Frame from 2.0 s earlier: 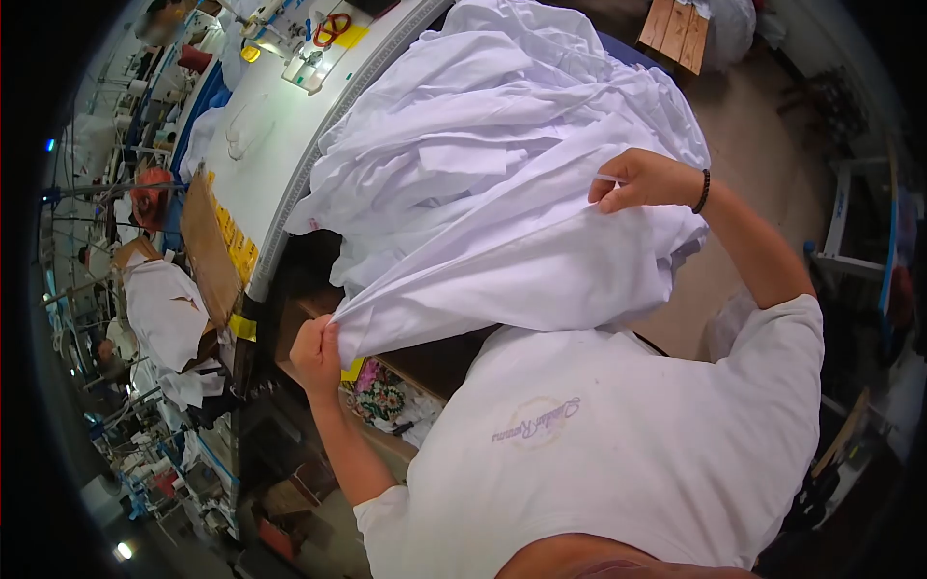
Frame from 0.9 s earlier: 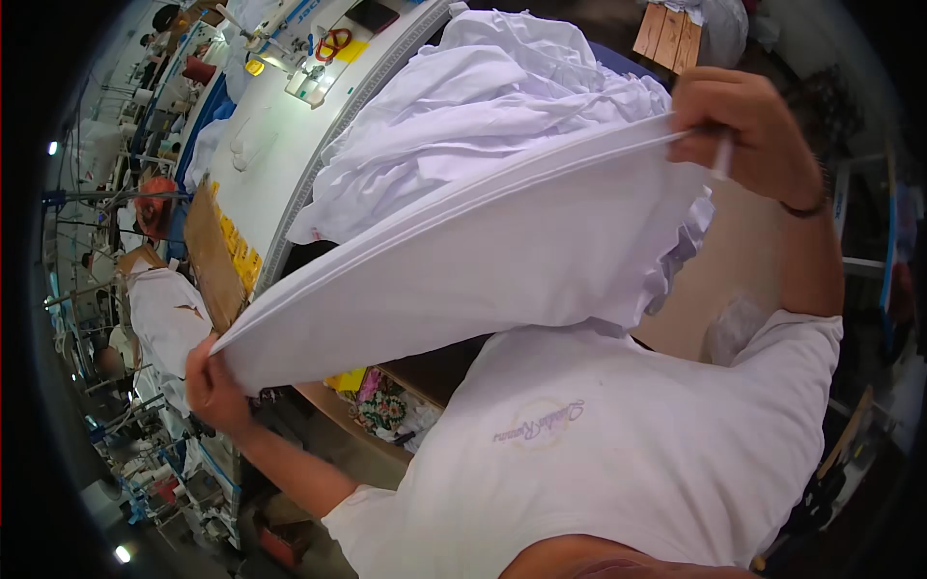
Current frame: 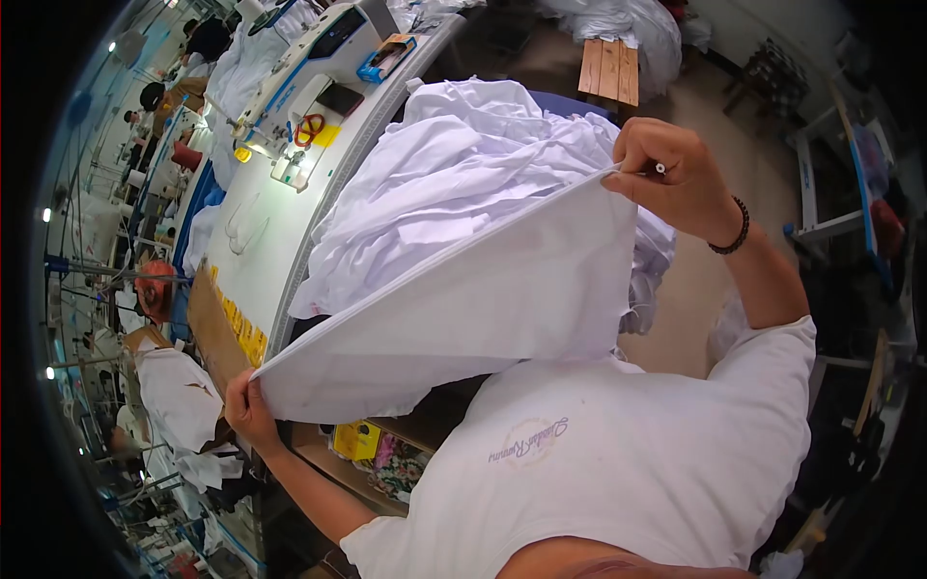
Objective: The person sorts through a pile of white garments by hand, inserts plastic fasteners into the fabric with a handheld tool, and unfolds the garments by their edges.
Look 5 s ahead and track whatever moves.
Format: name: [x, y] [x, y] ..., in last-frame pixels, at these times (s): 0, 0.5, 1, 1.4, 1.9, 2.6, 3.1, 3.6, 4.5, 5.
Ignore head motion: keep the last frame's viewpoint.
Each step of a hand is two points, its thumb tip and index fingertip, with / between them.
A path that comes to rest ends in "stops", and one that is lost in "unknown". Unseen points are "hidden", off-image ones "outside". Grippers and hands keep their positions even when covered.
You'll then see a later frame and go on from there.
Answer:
white garment: [478, 297] [470, 297] [362, 430] outside [391, 477] [440, 511] [383, 521] [371, 530] [377, 537] [379, 538]
thin tool with a pink tip: [659, 168] [643, 141] [427, 186] [323, 442] [388, 413] [417, 398] [389, 420] [355, 432] [360, 465] [363, 469]
left hand: [251, 377]/[251, 375] [254, 390]/[253, 385] [328, 565]/[328, 563] outside [355, 449]/[350, 448] [444, 463]/[435, 464] [390, 439]/[387, 438] [384, 469]/[381, 468] [392, 480]/[389, 481] [394, 483]/[390, 484]
right hand: [614, 183]/[644, 180] [609, 159]/[605, 155] [413, 245]/[404, 238] [372, 484]/[369, 487] [365, 375]/[365, 373] [433, 412]/[436, 412] [389, 424]/[385, 426] [334, 416]/[354, 438] [359, 480]/[367, 473] [363, 484]/[368, 479]

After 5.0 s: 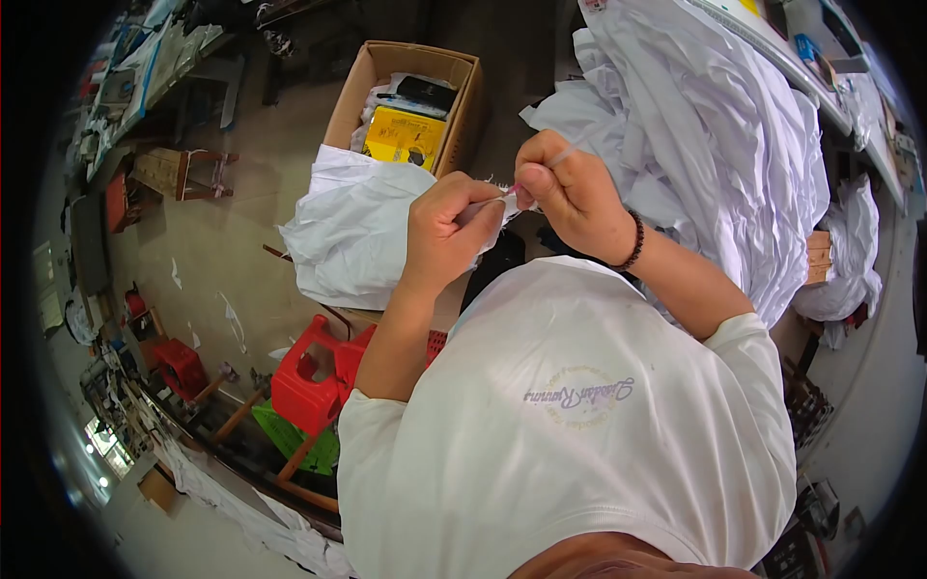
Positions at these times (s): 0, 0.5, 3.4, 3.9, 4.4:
thin tool with a pink tip: [549, 164] [545, 170] [558, 161] [552, 165] [645, 150]
right hand: [517, 173]/[519, 175] [509, 183]/[516, 180] [516, 173]/[519, 172] [514, 174]/[517, 173] [615, 130]/[598, 122]

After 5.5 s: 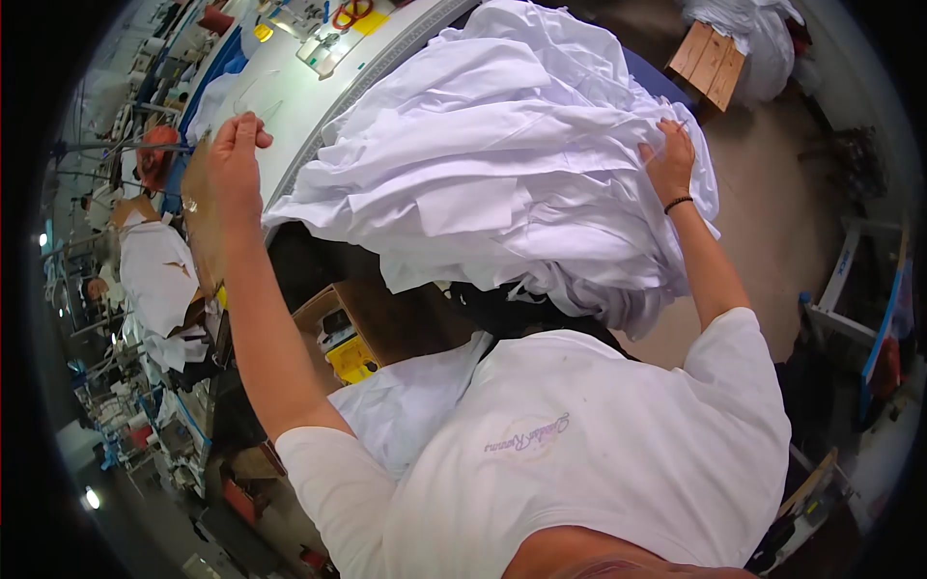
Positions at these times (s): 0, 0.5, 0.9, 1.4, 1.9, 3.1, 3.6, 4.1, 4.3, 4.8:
white garment: [492, 188] [491, 184] [492, 194] [478, 202] [476, 188] [506, 217] [499, 225] [488, 229] [483, 225] [471, 246]
thin tool with a pink tip: hidden hidden hidden hidden hidden hidden [633, 162] [570, 165] [580, 163] [661, 187]
left hand: [260, 120]/[272, 120] [360, 125]/[356, 124] [363, 74]/[346, 59] [357, 235]/[359, 222] [366, 131]/[368, 124] [203, 289]/[198, 296] [296, 224]/[294, 222] [304, 233]/[304, 231] [291, 243]/[292, 242] [227, 307]/[230, 297]
right hand: [644, 147]/[658, 126] [644, 138]/[653, 128] [625, 184]/[652, 165] [583, 189]/[582, 168] [593, 174]/[591, 171] [728, 185]/[745, 184] [621, 146]/[626, 141] [557, 162]/[562, 160] [552, 146]/[562, 142] [608, 175]/[632, 168]

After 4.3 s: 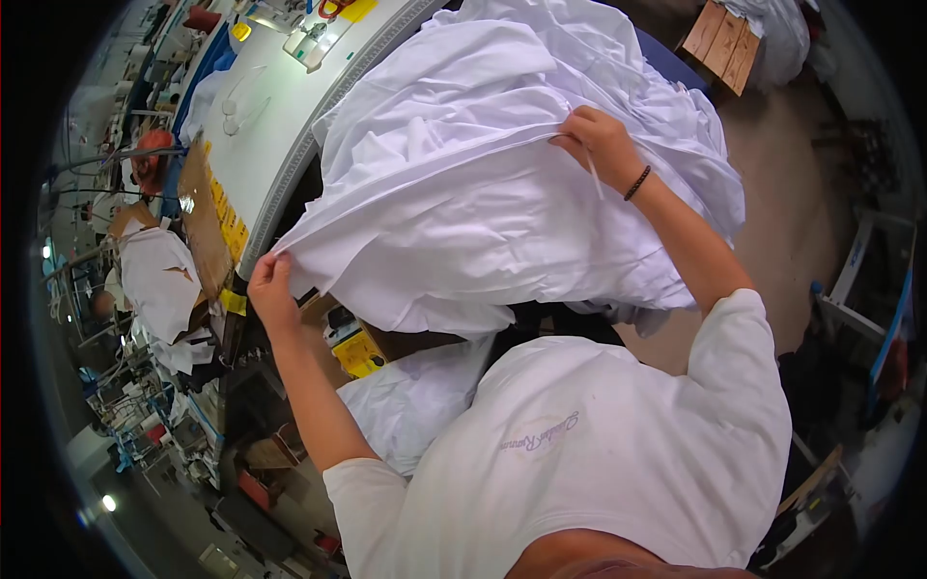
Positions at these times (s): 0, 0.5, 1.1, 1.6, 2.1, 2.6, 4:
white garment: [485, 224] [467, 269] [479, 307] [468, 314] [379, 378] [479, 300] [557, 284]
thin tool with a pink tip: [589, 161] [685, 206] [702, 274] [709, 295] [711, 227] [709, 279] [666, 268]
left hand: [281, 257]/[282, 254] [219, 336]/[220, 325] [227, 369]/[228, 365] [235, 363]/[230, 365] [232, 396]/[213, 405] [228, 356]/[216, 358] [560, 256]/[550, 243]
right hand: [559, 142]/[570, 137] [624, 189]/[652, 181] [644, 252]/[678, 244] [655, 248]/[691, 257] [665, 190]/[698, 215] [653, 244]/[686, 253] [628, 240]/[636, 236]

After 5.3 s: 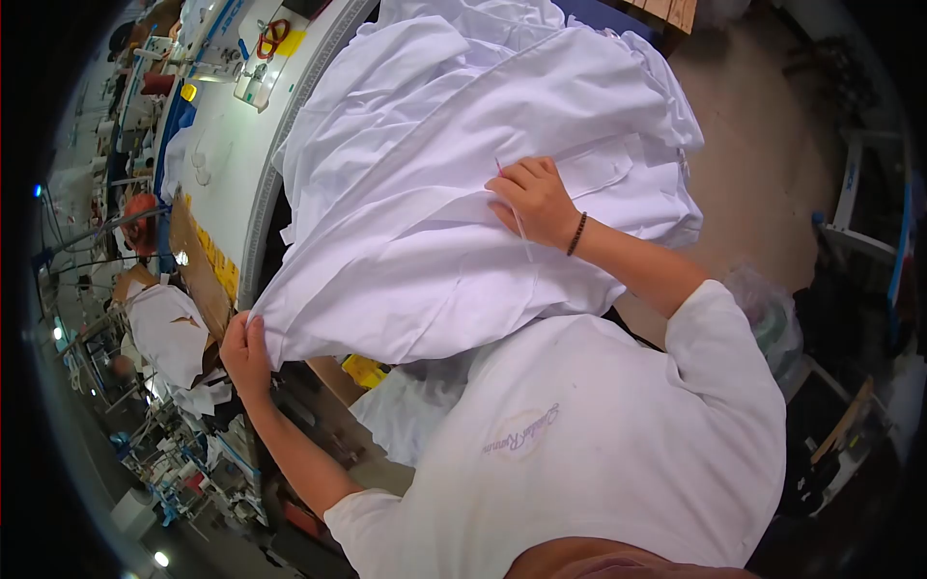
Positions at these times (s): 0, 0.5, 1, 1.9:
white garment: [456, 246] [450, 242] [454, 233] [446, 222]
thin tool with a pink tip: [513, 210] [530, 192] [583, 162] [643, 13]
left hand: [254, 319]/[255, 318] [259, 327]/[259, 325] [260, 331]/[261, 328] [226, 396]/[227, 392]
right hand: [506, 199]/[502, 188] [524, 178]/[516, 170] [576, 159]/[572, 149] [602, 23]/[609, 12]

